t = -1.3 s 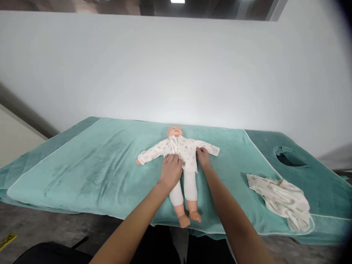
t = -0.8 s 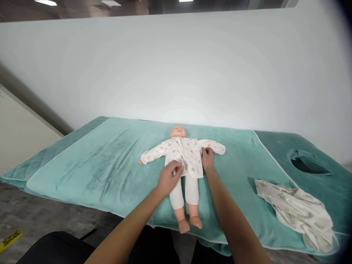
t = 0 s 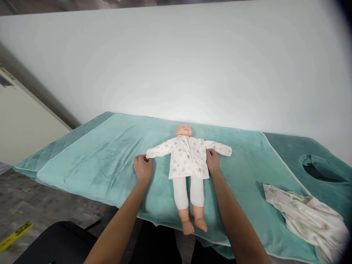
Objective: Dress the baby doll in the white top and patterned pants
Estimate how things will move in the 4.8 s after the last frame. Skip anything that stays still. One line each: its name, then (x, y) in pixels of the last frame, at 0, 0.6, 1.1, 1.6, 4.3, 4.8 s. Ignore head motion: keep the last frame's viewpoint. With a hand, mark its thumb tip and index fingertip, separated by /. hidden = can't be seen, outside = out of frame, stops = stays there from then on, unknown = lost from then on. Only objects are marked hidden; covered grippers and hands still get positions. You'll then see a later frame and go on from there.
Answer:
patterned baby pants: (311, 219) (311, 219) (311, 219) (311, 219) (311, 219) (286, 202)
white long-sleeved baby top: (188, 155) (186, 155) (186, 156) (190, 144) stops
left hand: (149, 158)/(147, 156) (142, 152)/(139, 150) (145, 152)/(144, 149) unknown
right hand: (207, 149)/(207, 154) (206, 150)/(207, 155) (207, 151)/(206, 156) (201, 155)/(198, 157) unknown

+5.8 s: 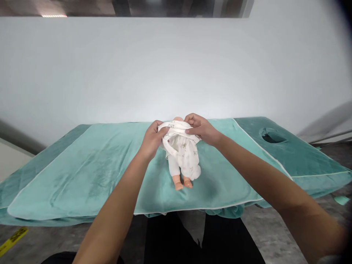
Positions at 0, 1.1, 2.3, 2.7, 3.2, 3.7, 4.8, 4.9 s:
patterned baby pants: (183, 147) (183, 165) (181, 171) (177, 175) (182, 176) (185, 198) (180, 187) (180, 185)
baby doll: (175, 165) (175, 165) (175, 165) (175, 165) (175, 165) (175, 165) (184, 148) (183, 148)
left hand: (170, 126)/(166, 129) (177, 126)/(179, 124) (176, 158)/(176, 149) (173, 162)/(177, 161) (183, 170)/(182, 159) (190, 195)/(192, 183) (184, 170)/(184, 167) (180, 167)/(182, 163)
right hand: (188, 132)/(187, 123) (178, 153)/(172, 154) (183, 171)/(174, 173) (178, 158)/(176, 172) (185, 167)/(179, 164) (193, 192)/(191, 187) (191, 174)/(191, 169) (191, 170)/(190, 166)

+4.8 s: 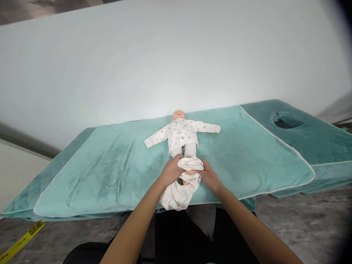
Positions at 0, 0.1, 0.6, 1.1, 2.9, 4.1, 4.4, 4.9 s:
patterned baby pants: (181, 185) (182, 183) (186, 180) (187, 178) (195, 175) (189, 167) (193, 166) (186, 166)
baby doll: (183, 144) (183, 143) (186, 140) (190, 138) (184, 138) (184, 136) (183, 135) (181, 137)
left hand: (186, 167)/(186, 163) (183, 163)/(184, 159) (192, 160)/(189, 158) (196, 157)/(196, 152) (183, 151)/(179, 144) (178, 154)/(177, 148) (190, 162)/(185, 146) (177, 156)/(175, 151)
right hand: (194, 169)/(194, 164) (194, 166)/(193, 161) (198, 161)/(198, 160) (204, 157)/(205, 158) unknown

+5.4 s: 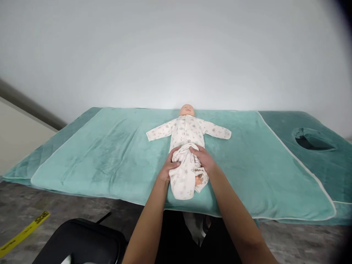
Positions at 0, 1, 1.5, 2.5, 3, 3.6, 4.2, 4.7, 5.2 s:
left hand: (181, 163)/(179, 149) (181, 167)/(185, 153) (180, 160)/(183, 154) (186, 163)/(187, 153) (181, 159)/(183, 153) (183, 160)/(182, 154) (181, 161)/(179, 154) (184, 169)/(186, 151) (187, 165)/(187, 153)
right hand: (190, 149)/(186, 148) (188, 154)/(187, 151) (183, 159)/(182, 155) (195, 156)/(192, 150) (189, 162)/(186, 155) (193, 160)/(188, 151) (188, 167)/(183, 152) (189, 165)/(186, 157) (189, 168)/(185, 156)

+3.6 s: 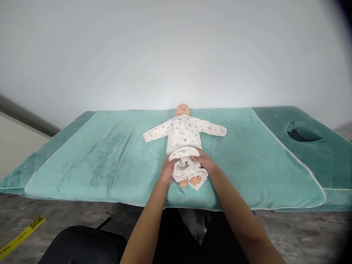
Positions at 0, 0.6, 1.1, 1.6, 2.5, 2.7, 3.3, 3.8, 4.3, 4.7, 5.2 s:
patterned baby pants: (187, 168) (186, 168) (190, 169) (189, 168) (183, 188) (184, 187) (185, 183) (184, 183) (182, 178) (183, 172) (185, 172)
left hand: (181, 159)/(180, 153) (178, 159)/(177, 153) (182, 168)/(183, 149) (184, 163)/(184, 151) (188, 189)/(181, 184) (189, 189)/(184, 182) (183, 186)/(180, 183) (179, 187)/(175, 184) (173, 181)/(171, 175) (171, 172)/(171, 163) (173, 153)/(168, 144)
right hand: (190, 158)/(185, 150) (185, 165)/(180, 151) (187, 163)/(183, 156) (187, 166)/(182, 154) (184, 178)/(179, 170) (185, 178)/(179, 170) (186, 176)/(180, 168) (186, 177)/(181, 170) (188, 176)/(185, 170) (187, 172)/(187, 165) (188, 150)/(188, 142)

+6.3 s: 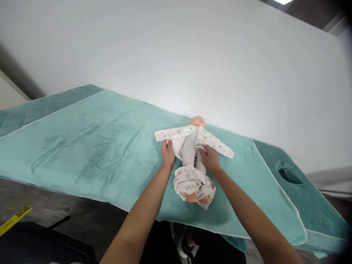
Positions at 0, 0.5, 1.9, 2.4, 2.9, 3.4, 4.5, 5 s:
patterned baby pants: (194, 185) (194, 185) (194, 185) (197, 188) (199, 190) (199, 190) (206, 194) (210, 198)
white long-sleeved baby top: (194, 142) (196, 147) (197, 146) (200, 146) (197, 146) (196, 146) (200, 147) (200, 147)
left hand: (170, 139)/(171, 146) (164, 147)/(162, 140) unknown
right hand: (200, 149)/(201, 152) (233, 163)/(233, 165) (215, 168)/(214, 169) (209, 176)/(211, 172) (220, 166)/(222, 164) (235, 164)/(236, 161) (218, 193)/(220, 192) (214, 202)/(213, 195)

